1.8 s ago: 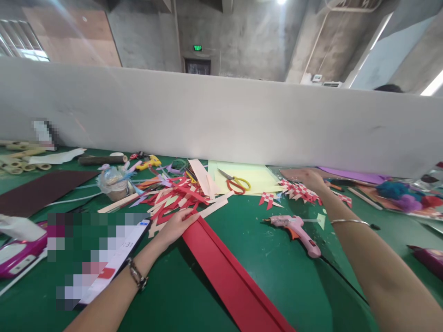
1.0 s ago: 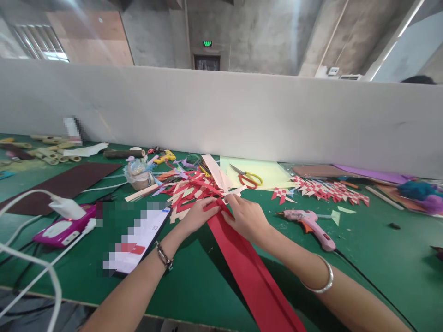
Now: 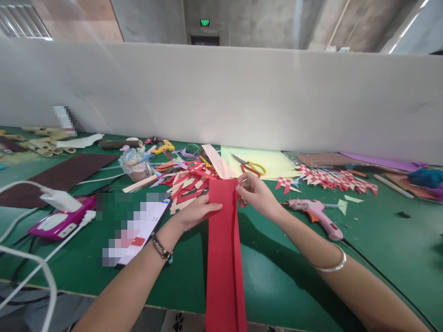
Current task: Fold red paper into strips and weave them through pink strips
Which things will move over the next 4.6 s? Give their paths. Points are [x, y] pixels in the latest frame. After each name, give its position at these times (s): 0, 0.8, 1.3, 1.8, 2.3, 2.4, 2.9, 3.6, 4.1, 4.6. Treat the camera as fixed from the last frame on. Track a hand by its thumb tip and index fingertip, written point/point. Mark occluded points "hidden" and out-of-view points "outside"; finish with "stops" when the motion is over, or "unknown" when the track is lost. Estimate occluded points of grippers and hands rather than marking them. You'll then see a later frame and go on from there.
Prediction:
long red paper sheet: [225, 258] [202, 278] [210, 260] [215, 244] [212, 246] stops
left hand: [225, 205]/[228, 202] [244, 239]/[255, 223] [227, 265]/[249, 254] [231, 263]/[230, 267] [227, 261]/[220, 270] [226, 260]/[219, 269] [233, 266]/[230, 268] [244, 255]/[238, 263] [243, 256]/[237, 262] [237, 255]/[231, 261]
right hand: [236, 189]/[236, 185] [257, 260]/[256, 265] [258, 261]/[261, 271] [256, 267]/[249, 267] [260, 260]/[261, 266] [262, 259]/[264, 266] [272, 257]/[275, 266] [271, 250]/[279, 259] [271, 248]/[280, 259] [274, 249]/[280, 258]

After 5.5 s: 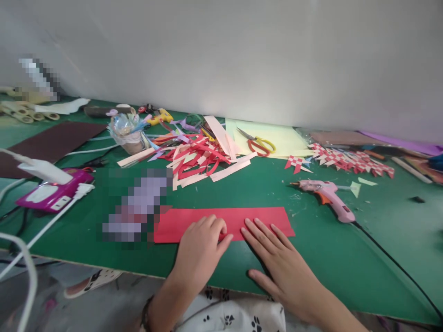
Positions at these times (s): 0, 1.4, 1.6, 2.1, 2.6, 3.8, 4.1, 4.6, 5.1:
left hand: [223, 230]/[221, 231] [228, 283]/[224, 241] [215, 285]/[213, 240] [192, 288]/[185, 240] [227, 282]/[226, 237] [181, 275]/[179, 236] [172, 276]/[180, 237] [182, 276]/[179, 235] [179, 275]/[180, 235]

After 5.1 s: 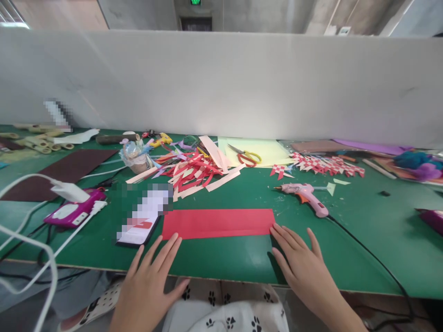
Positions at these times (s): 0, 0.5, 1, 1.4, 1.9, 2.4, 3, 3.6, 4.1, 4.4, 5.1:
long red paper sheet: [219, 223] [210, 246] [212, 257] [240, 256] [228, 257] [224, 252] [224, 254] [235, 253] [239, 259] [244, 259] [234, 246]
left hand: [183, 274]/[182, 238] [166, 264]/[172, 243] [229, 189]/[231, 186] [230, 194]/[233, 195] [235, 196]/[235, 205] [235, 194]/[232, 207] [234, 194]/[232, 207] [231, 190]/[226, 204] [234, 193]/[231, 204] [231, 193]/[229, 203] [229, 190]/[226, 201]
right hand: [274, 248]/[267, 228] [272, 230]/[265, 236] [239, 203]/[230, 207] [235, 194]/[240, 199] [233, 195]/[238, 207] [231, 196]/[236, 209] [230, 197]/[236, 210] [233, 192]/[236, 206] [233, 200]/[238, 209] [230, 199]/[236, 211] [230, 198]/[237, 213]

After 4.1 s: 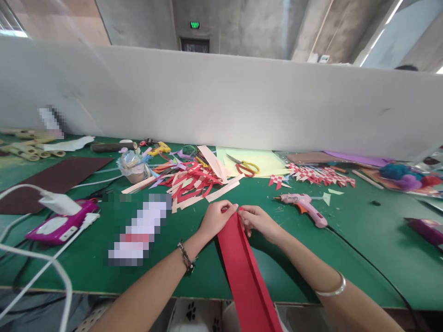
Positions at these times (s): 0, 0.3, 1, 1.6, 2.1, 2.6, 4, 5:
long red paper sheet: [245, 275] [250, 275] [240, 261] [240, 251] [240, 251] [240, 251] [244, 249] [245, 250]
left hand: [237, 204]/[234, 215] [234, 204]/[232, 214] [232, 201]/[229, 212] [227, 197]/[226, 206] [230, 201]/[228, 210] [225, 195]/[224, 204] [217, 189]/[216, 197] [181, 208]/[182, 201]
right hand: [236, 212]/[242, 221] [234, 211]/[239, 223] [233, 209]/[240, 225] [233, 214]/[235, 227] [235, 218]/[244, 229] [235, 213]/[243, 230] [237, 209]/[243, 224] [232, 214]/[237, 229]

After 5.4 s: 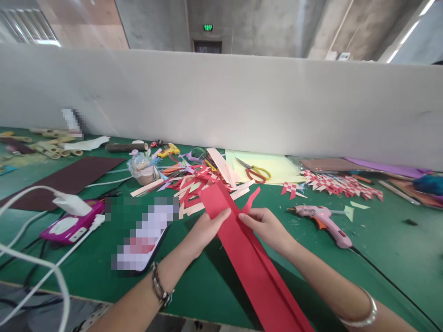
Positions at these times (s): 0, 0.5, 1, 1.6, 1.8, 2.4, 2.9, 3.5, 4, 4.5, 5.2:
long red paper sheet: [252, 264] [244, 244] [246, 246] [240, 250] [233, 243] [232, 241] [225, 235] [222, 233] [208, 220] [195, 219] [202, 214]
narrow red paper strip: [263, 255] [259, 238] [260, 227] [256, 238] [251, 236] [249, 223] [258, 222] [254, 219] [266, 225] [259, 212] [255, 218]
left hand: [231, 209]/[232, 215] [225, 200]/[222, 214] [226, 202]/[225, 212] [218, 203]/[217, 209] [213, 202]/[212, 204] [224, 215]/[226, 217] [216, 211]/[215, 212] [222, 221]/[223, 228] [215, 216]/[214, 224] [201, 210]/[200, 217] [213, 219]/[216, 223]
right hand: [238, 214]/[249, 231] [247, 204]/[251, 222] [240, 211]/[255, 230] [242, 215]/[247, 237] [248, 213]/[247, 232] [240, 218]/[254, 241] [248, 221]/[251, 241] [242, 225]/[252, 252] [243, 233]/[249, 248] [248, 224]/[258, 248] [240, 226]/[252, 252]

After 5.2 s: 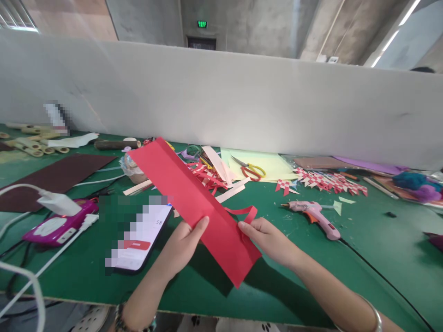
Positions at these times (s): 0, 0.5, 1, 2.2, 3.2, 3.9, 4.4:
long red paper sheet: [199, 210] [184, 198] [138, 187] [225, 183] [259, 166] stops
narrow red paper strip: [251, 213] [250, 217] [256, 210] hidden [235, 202] [233, 194] [219, 243]
left hand: [210, 216]/[213, 220] [205, 212]/[207, 224] [168, 201]/[172, 198] [232, 211]/[233, 221] [219, 221]/[229, 219] [221, 204]/[221, 195] [233, 213]/[235, 224]
right hand: [237, 221]/[249, 246] [236, 227]/[251, 246] [247, 224]/[248, 246] [255, 200]/[256, 212] [252, 201]/[236, 202] [239, 208]/[227, 207] [238, 217]/[236, 224]

